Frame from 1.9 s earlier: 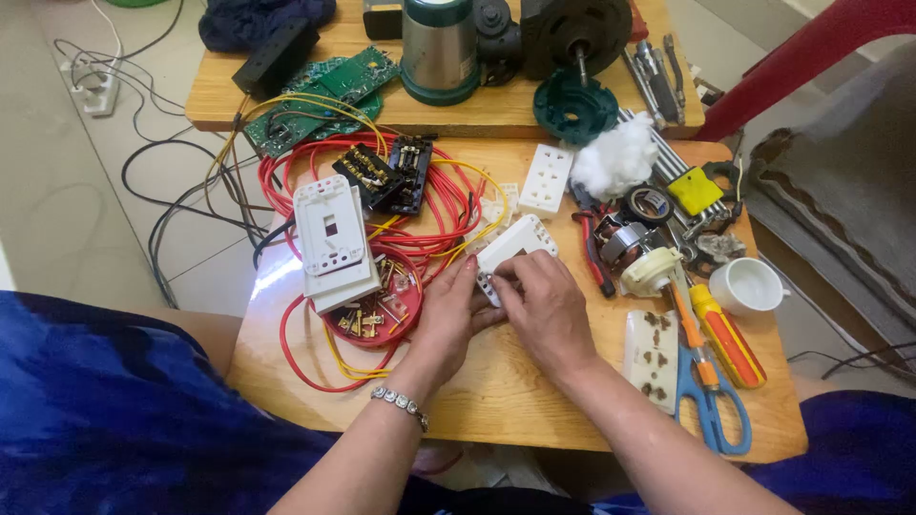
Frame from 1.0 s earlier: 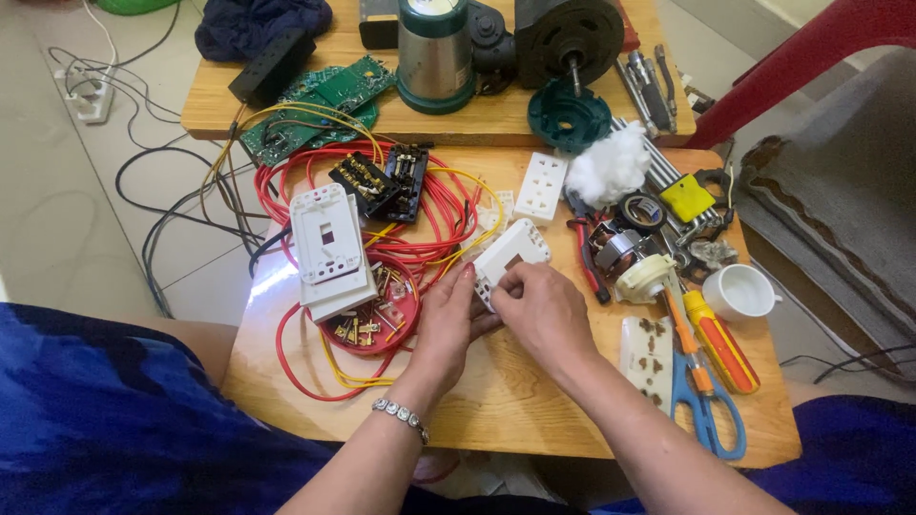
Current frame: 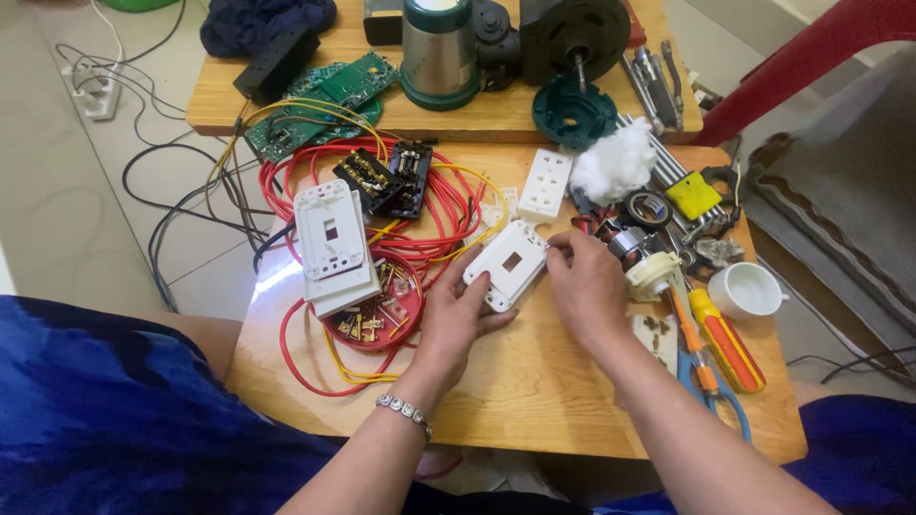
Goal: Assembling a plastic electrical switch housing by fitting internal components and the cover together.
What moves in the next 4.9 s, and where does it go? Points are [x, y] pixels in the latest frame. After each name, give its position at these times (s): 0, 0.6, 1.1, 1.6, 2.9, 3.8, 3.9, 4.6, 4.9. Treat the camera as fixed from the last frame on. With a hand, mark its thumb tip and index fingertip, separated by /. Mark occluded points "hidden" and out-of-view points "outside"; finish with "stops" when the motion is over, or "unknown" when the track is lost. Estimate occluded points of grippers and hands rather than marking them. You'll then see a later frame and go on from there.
white plastic switch housing plate: [508, 263] [503, 260] [505, 262] [503, 260] [501, 258] [497, 267] [492, 273] [498, 305] [499, 312]
small cotton wad: hidden [542, 247] [547, 248] [543, 255] [532, 264] [504, 308] [516, 299] [524, 275] [513, 276]
left hand: [484, 275]/[475, 248] [480, 272]/[470, 247] [480, 274]/[471, 248] [479, 271]/[469, 248] [479, 270]/[467, 245] [484, 264]/[470, 250] [488, 268]/[475, 255] [512, 310]/[489, 264] [511, 318]/[499, 276]
right hand: [548, 252]/[552, 246] [544, 254]/[545, 249] [548, 257]/[549, 240] [546, 259]/[545, 247] [535, 264]/[532, 259] [510, 309]/[507, 300] [523, 300]/[519, 291] [533, 279]/[534, 273] [520, 278]/[523, 272]

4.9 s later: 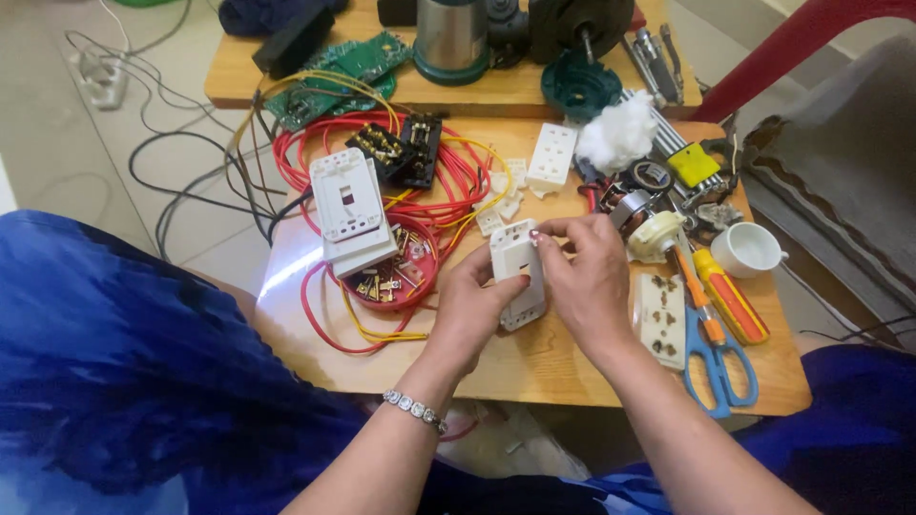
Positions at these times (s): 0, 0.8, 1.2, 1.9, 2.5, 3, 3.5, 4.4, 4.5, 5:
white plastic switch housing plate: [518, 273] [515, 262] [518, 266] [522, 269] [525, 264] [524, 276] [518, 267] [505, 249] stops
small cotton wad: [534, 235] [516, 237] [522, 232] [523, 216] [560, 209] [534, 213] [532, 231] [558, 229] [561, 223] [556, 240]
left hand: [532, 277]/[517, 238] [530, 264]/[521, 235] [537, 272]/[529, 236] [533, 269]/[528, 231] [535, 272]/[525, 233] [530, 263]/[516, 245] [531, 267]/[509, 233] [502, 244]/[484, 225] stops
right hand: [542, 237]/[544, 231] [523, 243]/[525, 234] [533, 240]/[536, 232] [530, 225]/[530, 219] [572, 214]/[567, 211] [541, 217]/[537, 205] [539, 233]/[536, 222] [566, 234]/[564, 227] [571, 227]/[567, 217] [567, 242]/[560, 231]

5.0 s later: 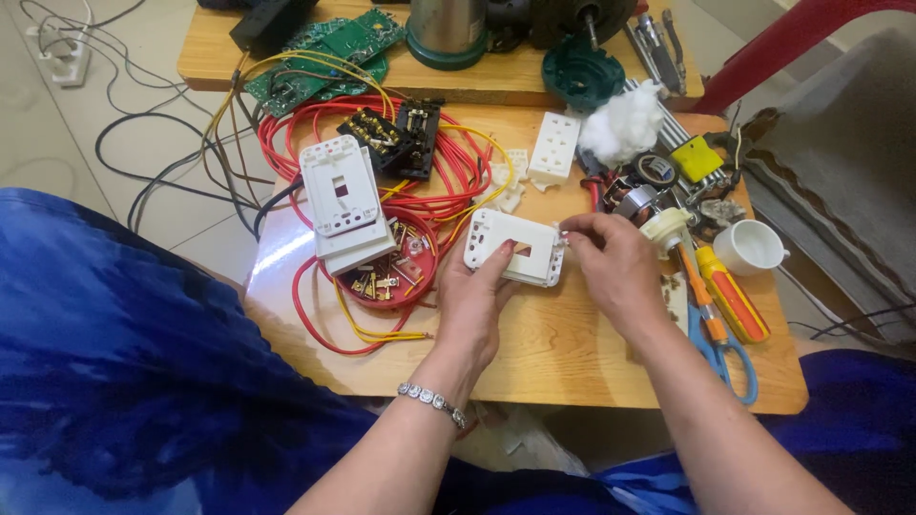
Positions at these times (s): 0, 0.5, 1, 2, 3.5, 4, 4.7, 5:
small cotton wad: [563, 233] [563, 233] [543, 234] [553, 232] hidden hidden [558, 259] [552, 267]
left hand: [512, 243]/[490, 222] [510, 242]/[491, 224] [504, 249]/[469, 229] [506, 252]/[474, 231] [504, 249]/[468, 227] stops
right hand: [573, 235]/[566, 224] [572, 235]/[565, 223] [552, 239]/[548, 230] [561, 235]/[559, 229] [556, 254]/[561, 248] [556, 250]/[562, 252] [559, 259]/[562, 257] [556, 267]/[554, 260]

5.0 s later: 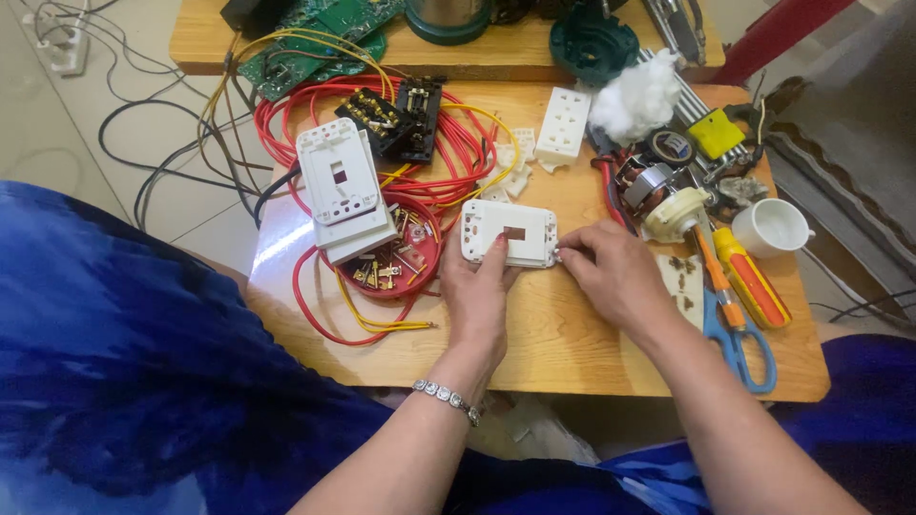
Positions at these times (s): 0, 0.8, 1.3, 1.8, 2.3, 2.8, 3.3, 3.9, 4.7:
small cotton wad: [557, 253] hidden hidden [561, 240] [562, 264] [563, 264] [547, 279] [560, 253] [567, 237]
right hand: [561, 253]/[559, 246] [555, 254]/[556, 249] [564, 245]/[563, 242] [568, 238]/[568, 234] [566, 262]/[565, 261] [570, 267]/[569, 265] [557, 282]/[552, 276] [566, 256]/[562, 245] [567, 240]/[567, 230]

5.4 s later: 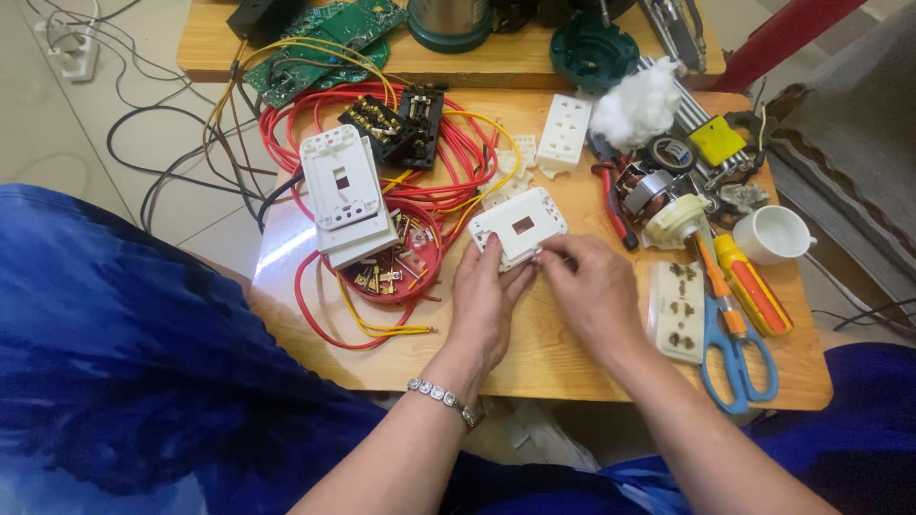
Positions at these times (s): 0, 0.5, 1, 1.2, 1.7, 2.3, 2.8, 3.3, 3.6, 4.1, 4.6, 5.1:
white plastic switch housing plate: [520, 227] [517, 225] [516, 224] [518, 225] [516, 225] [517, 227] [499, 231] [517, 230] [523, 230] [509, 224] [500, 233] [530, 233]
small cotton wad: [538, 252] [535, 245] [532, 238] [531, 235] [505, 249] [540, 231] [496, 210] [521, 241] [531, 250] [502, 231] [501, 220] [570, 270]
left hand: [496, 231]/[498, 221] [493, 229]/[496, 221] [494, 227]/[493, 219] [495, 227]/[499, 219] [488, 226]/[496, 221] [487, 227]/[489, 221] [478, 219]/[478, 211] [481, 221]/[481, 213] [480, 222]/[480, 214] [480, 220]/[481, 213] [483, 220]/[484, 213] [487, 226]/[485, 216]
right hand: [543, 257]/[541, 248] [519, 266]/[516, 257] [521, 260]/[523, 252] [537, 238]/[538, 232] [512, 253]/[512, 244] [545, 236]/[546, 229] [503, 219]/[503, 211] [527, 247]/[525, 237] [537, 255]/[536, 247] [507, 235]/[509, 227] [505, 225]/[506, 218] [582, 275]/[578, 270]

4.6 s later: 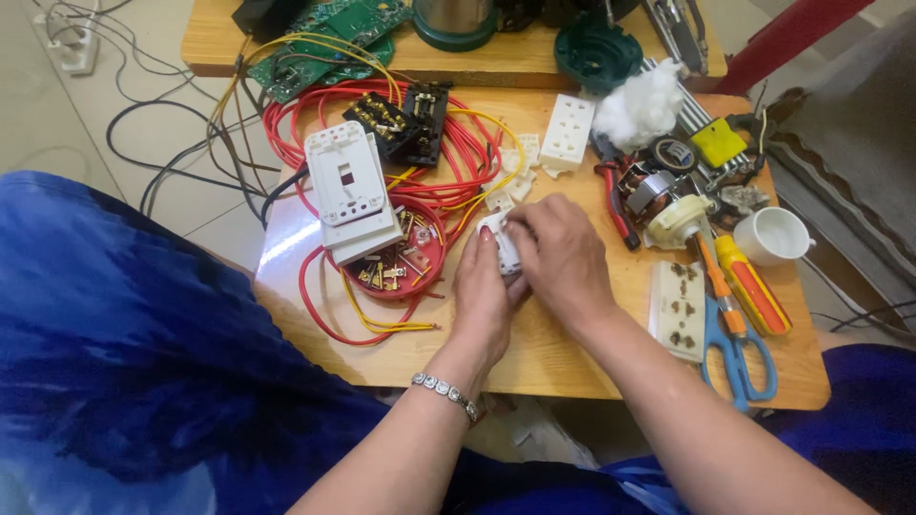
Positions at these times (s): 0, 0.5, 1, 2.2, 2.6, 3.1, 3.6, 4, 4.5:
white plastic switch housing plate: [504, 236] [534, 236] [542, 240] stops
small cotton wad: [505, 223] [574, 274] [763, 223] [786, 224] [783, 224] [798, 211] [812, 205] [812, 214] [808, 213]
left hand: [487, 223]/[487, 215] [492, 229]/[488, 219] [501, 235]/[512, 219] stops
right hand: [509, 228]/[511, 221] [586, 278]/[582, 273] [772, 225]/[768, 215] [800, 222]/[794, 221] [790, 214]/[790, 213] [807, 205]/[803, 205] [824, 198]/[817, 202] [815, 207]/[820, 195] [810, 207]/[812, 209]

